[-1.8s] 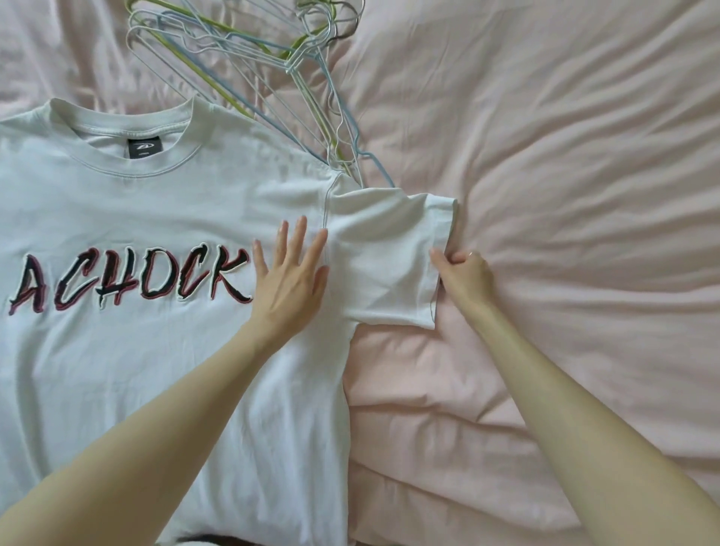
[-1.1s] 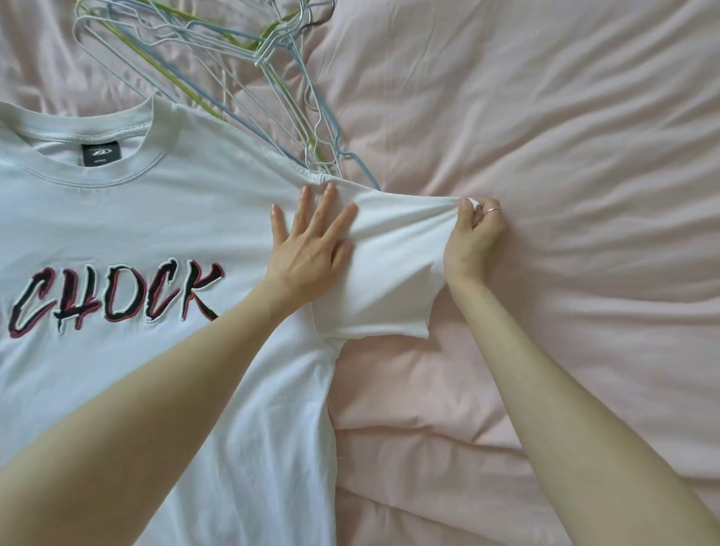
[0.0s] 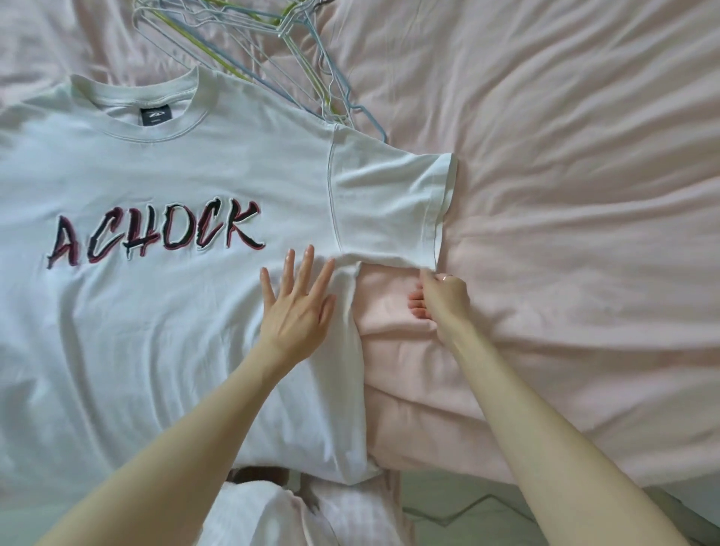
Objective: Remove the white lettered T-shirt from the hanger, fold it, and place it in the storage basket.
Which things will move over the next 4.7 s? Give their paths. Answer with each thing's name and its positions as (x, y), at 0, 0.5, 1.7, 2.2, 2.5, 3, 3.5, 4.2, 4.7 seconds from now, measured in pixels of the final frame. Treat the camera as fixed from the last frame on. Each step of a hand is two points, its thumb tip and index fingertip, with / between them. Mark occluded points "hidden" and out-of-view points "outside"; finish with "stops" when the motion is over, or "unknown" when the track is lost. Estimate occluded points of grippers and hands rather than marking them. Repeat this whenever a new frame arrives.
white lettered T-shirt: (163, 293) (170, 288) (171, 320) (174, 331) (174, 331) (174, 331) (140, 353) (136, 373) (91, 388)
left hand: (330, 296)/(329, 260) (276, 425)/(283, 376) (273, 503)/(284, 458) (284, 523)/(298, 476) outside/(279, 519) outside/(1, 513) outside outside outside
right hand: (424, 275)/(417, 286) (340, 414)/(341, 417) (370, 498)/(386, 516) (404, 503)/(417, 545) (410, 519)/(418, 513) (176, 514)/(189, 465) (138, 465)/(159, 416) (153, 525)/(162, 472) (118, 528)/(132, 481)

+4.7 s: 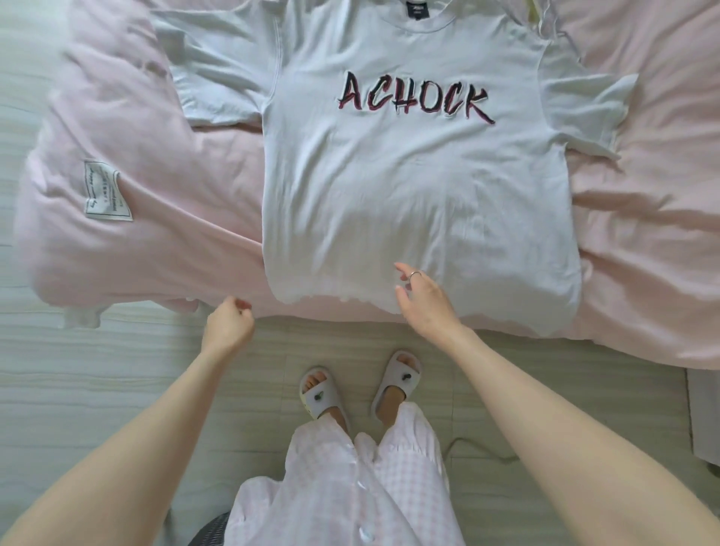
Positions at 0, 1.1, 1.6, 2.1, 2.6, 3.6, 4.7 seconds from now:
white lettered T-shirt: (416, 158) (409, 132) (412, 111) (419, 133) (418, 119) (415, 150) (462, 119)
left hand: (242, 311)/(246, 306) (212, 98)/(176, 115) (319, 59)/(331, 30) (271, 94)/(272, 103) (278, 107)/(276, 118) (350, 117)/(345, 101) (455, 77)/(456, 87)
right hand: (399, 284)/(396, 260) (264, 117)/(261, 97) (396, 21)/(365, 51) (330, 12)/(341, 10) (276, 5)/(282, 11) (470, 124)/(474, 111) (556, 88)/(540, 73)

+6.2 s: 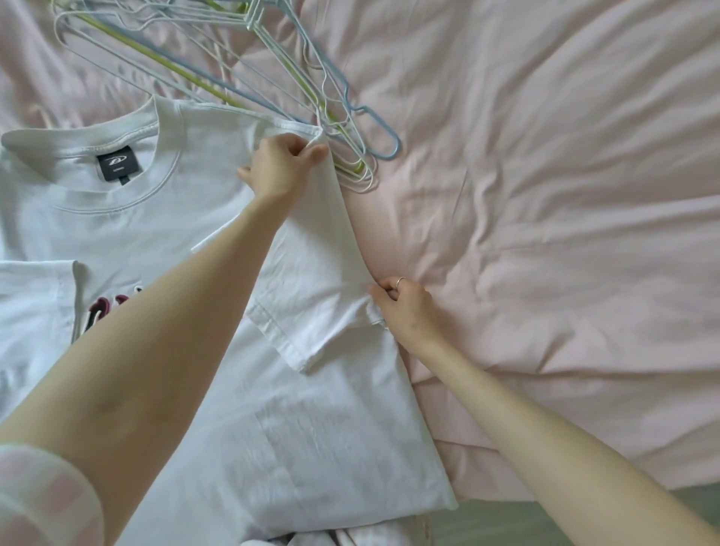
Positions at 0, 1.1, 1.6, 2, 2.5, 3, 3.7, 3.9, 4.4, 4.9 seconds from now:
white lettered T-shirt: (225, 349) (165, 371) (172, 411) (192, 413) (187, 433) (188, 429) outside outside outside outside
left hand: (318, 140)/(309, 155) (276, 372)/(260, 329) (259, 473)/(258, 429) (183, 540)/(185, 500) outside outside outside outside outside outside
right hand: (372, 283)/(371, 295) (318, 381)/(315, 335) (408, 461)/(418, 452) (416, 498)/(428, 490) (402, 516)/(428, 506) (405, 533)/(431, 519) outside outside outside outside

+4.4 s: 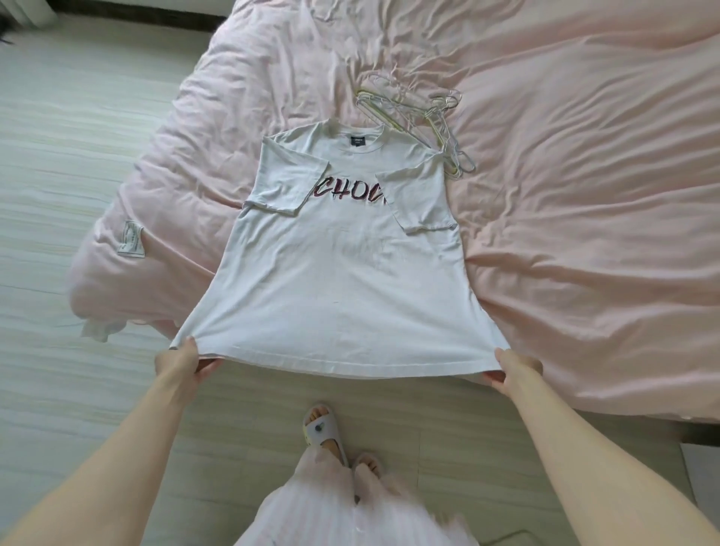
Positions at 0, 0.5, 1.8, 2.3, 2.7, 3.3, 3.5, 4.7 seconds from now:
white lettered T-shirt: (347, 248) (354, 207) (350, 171) (350, 169) (350, 169) (350, 169) (349, 171) (342, 170)
left hand: (194, 341)/(194, 345) (183, 228)/(178, 225) (243, 128)/(245, 132) (292, 134)/(300, 132) (301, 161)/(308, 149) (241, 207)/(239, 213) (249, 211)/(247, 215) (230, 226)/(230, 227)
right hand: (492, 359)/(493, 353) (522, 245)/(520, 251) (455, 131)/(450, 125) (407, 138)/(403, 136) (371, 150)/(377, 145) (317, 212)/(319, 199) (316, 218)/(319, 204) (321, 221)/(321, 209)

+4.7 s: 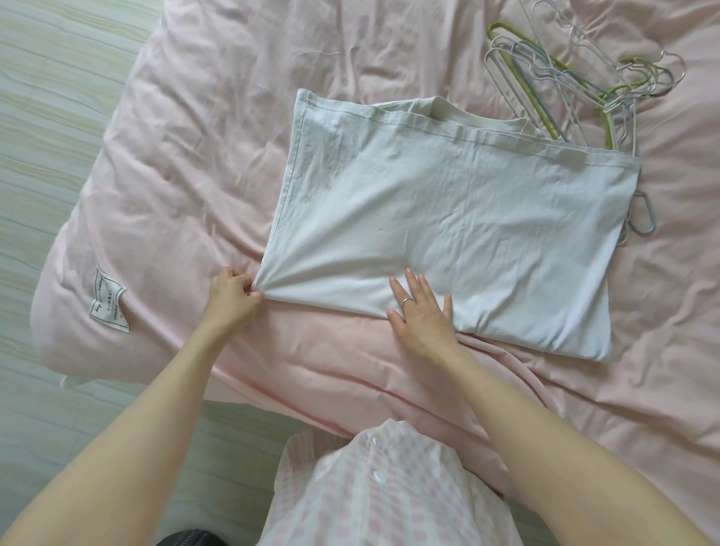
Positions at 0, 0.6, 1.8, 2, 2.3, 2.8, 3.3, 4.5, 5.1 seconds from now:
white lettered T-shirt: (444, 225) (440, 226) (458, 227) (452, 224) (450, 227) (449, 228) (404, 200) (363, 203) (368, 240)
left hand: (253, 293)/(253, 299) (360, 299)/(356, 274) (473, 329)/(465, 301) (474, 316)/(476, 287) (469, 314)/(474, 278) (437, 318)/(439, 289) (290, 266)/(304, 262) (280, 270)/(261, 270) (278, 308)/(279, 315)
right hand: (392, 307)/(393, 274) (530, 339)/(530, 322) (603, 338)/(601, 342) (596, 312)/(597, 324) (627, 336)/(599, 351) (609, 318)/(596, 315) (371, 202)/(378, 187) (426, 282)/(433, 293) (430, 319)/(430, 326)

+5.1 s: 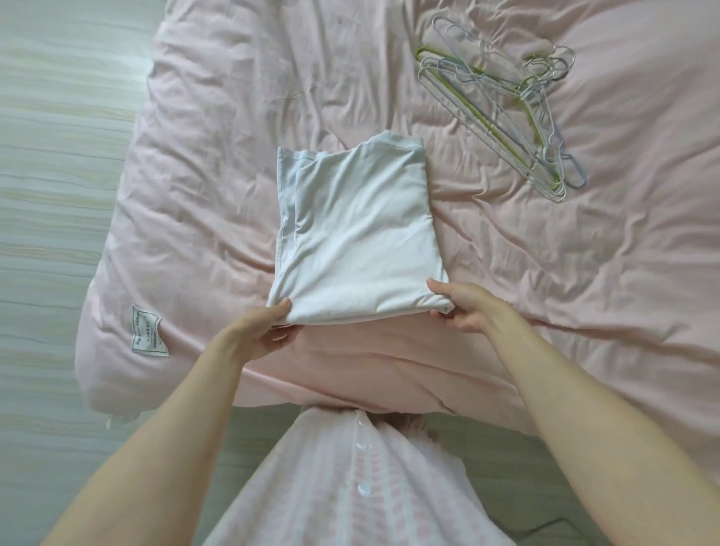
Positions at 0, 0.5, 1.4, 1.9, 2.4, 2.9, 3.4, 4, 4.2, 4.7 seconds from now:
white lettered T-shirt: (358, 234) (378, 255) (372, 219) (375, 260) (342, 425) outside outside outside outside outside
left hand: (296, 304)/(297, 310) (304, 300)/(305, 309) (334, 203)/(302, 223) (326, 258)/(319, 268) (308, 485)/(303, 476) outside outside outside outside outside
right hand: (422, 286)/(423, 291) (459, 291)/(459, 305) (428, 201)/(430, 218) (428, 249)/(419, 253) (377, 366)/(369, 363) outside outside outside outside outside

